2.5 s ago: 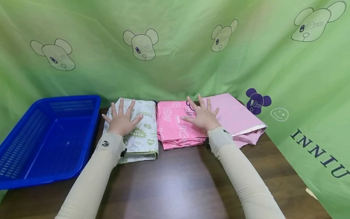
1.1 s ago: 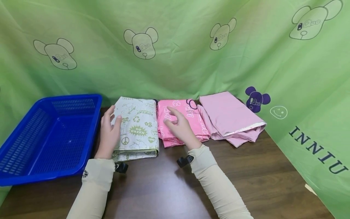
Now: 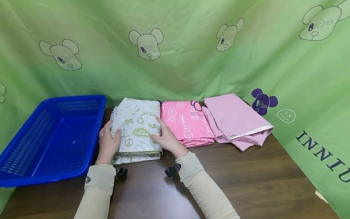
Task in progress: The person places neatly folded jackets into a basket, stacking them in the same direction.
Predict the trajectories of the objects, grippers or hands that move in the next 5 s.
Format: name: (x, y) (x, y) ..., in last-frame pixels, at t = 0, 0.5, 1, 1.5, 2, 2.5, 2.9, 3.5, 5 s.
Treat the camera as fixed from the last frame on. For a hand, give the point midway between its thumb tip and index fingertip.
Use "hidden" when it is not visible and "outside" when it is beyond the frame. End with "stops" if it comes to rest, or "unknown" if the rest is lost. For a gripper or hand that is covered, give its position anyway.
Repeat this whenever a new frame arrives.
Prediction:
white folded jacket with green print: (137, 129) (137, 129) (137, 130) (137, 130) (138, 131) (138, 129) (142, 128) (143, 125) (135, 120)
left hand: (124, 125) (124, 127) (128, 126) (129, 126) (136, 129) (138, 130) (142, 129) (145, 127) (136, 124)
right hand: (163, 125) (162, 128) (161, 127) (158, 128) (159, 128) (160, 127) (162, 125) (165, 122) (163, 118)

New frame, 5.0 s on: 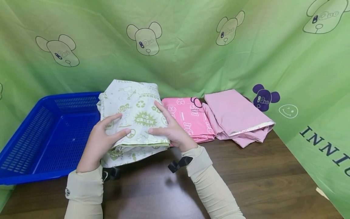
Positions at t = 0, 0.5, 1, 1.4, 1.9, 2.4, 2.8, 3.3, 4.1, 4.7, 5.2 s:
white folded jacket with green print: (133, 118) (126, 118) (118, 118) (104, 118) (88, 114) (72, 114) (65, 122) (59, 124) (59, 135) stops
left hand: (135, 122) (125, 120) (115, 120) (99, 118) (78, 115) (60, 115) (53, 120) (47, 123) (48, 125) (58, 123) (77, 120)
right hand: (162, 115) (156, 117) (151, 118) (140, 117) (123, 116) (108, 118) (102, 124) (98, 127) (93, 140) (98, 138) (114, 134)

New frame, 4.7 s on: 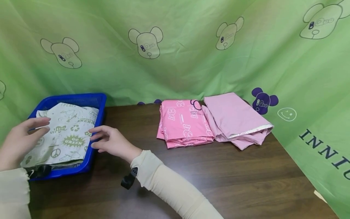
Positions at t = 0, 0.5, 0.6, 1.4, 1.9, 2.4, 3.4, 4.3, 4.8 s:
left hand: (60, 123) (79, 120) (81, 119) (119, 116) (136, 115) (152, 115) (168, 121) (174, 122) (173, 122)
right hand: (100, 138) (115, 135) (119, 134) (151, 122) (168, 117) (184, 111) (204, 112) (208, 116) (206, 118)

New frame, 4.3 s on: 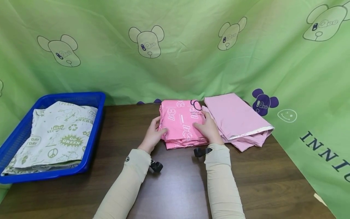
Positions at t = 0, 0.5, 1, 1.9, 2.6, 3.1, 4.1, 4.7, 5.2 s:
bright pink folded jacket with cartoon print: (184, 123) (182, 125) (178, 127) (174, 128) (172, 127) (170, 125) (164, 120) (161, 118) (155, 113)
left hand: (174, 122) (173, 123) (170, 125) (167, 126) (164, 127) (163, 125) (157, 120) (152, 118) (146, 114)
right hand: (208, 117) (206, 119) (202, 122) (197, 123) (195, 123) (193, 122) (189, 117) (185, 115) (181, 113)

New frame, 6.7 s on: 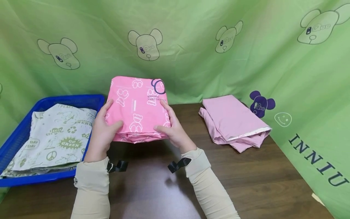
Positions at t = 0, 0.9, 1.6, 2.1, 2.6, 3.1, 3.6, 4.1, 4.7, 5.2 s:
bright pink folded jacket with cartoon print: (138, 109) (105, 108) (81, 110) (71, 115) (62, 120) (53, 127) (54, 131) stops
left hand: (126, 110) (90, 108) (64, 112) (53, 118) (42, 122) (33, 126) (31, 128) (51, 118) (71, 115) (88, 113)
right hand: (167, 114) (140, 115) (124, 116) (114, 124) (106, 129) (96, 140) (93, 145) (104, 141) (122, 136) (136, 130)

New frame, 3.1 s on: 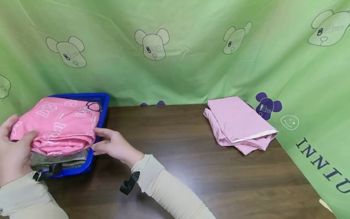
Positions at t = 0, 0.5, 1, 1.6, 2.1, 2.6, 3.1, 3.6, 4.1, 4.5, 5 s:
left hand: (40, 124) (38, 125) (58, 116) (77, 113) (94, 112) (112, 115) (130, 119) (153, 125) (173, 121) (189, 123) (205, 125)
right hand: (101, 139) (98, 144) (109, 140) (127, 135) (141, 130) (161, 121) (180, 114) (194, 115) (210, 115) (225, 113) (240, 112)

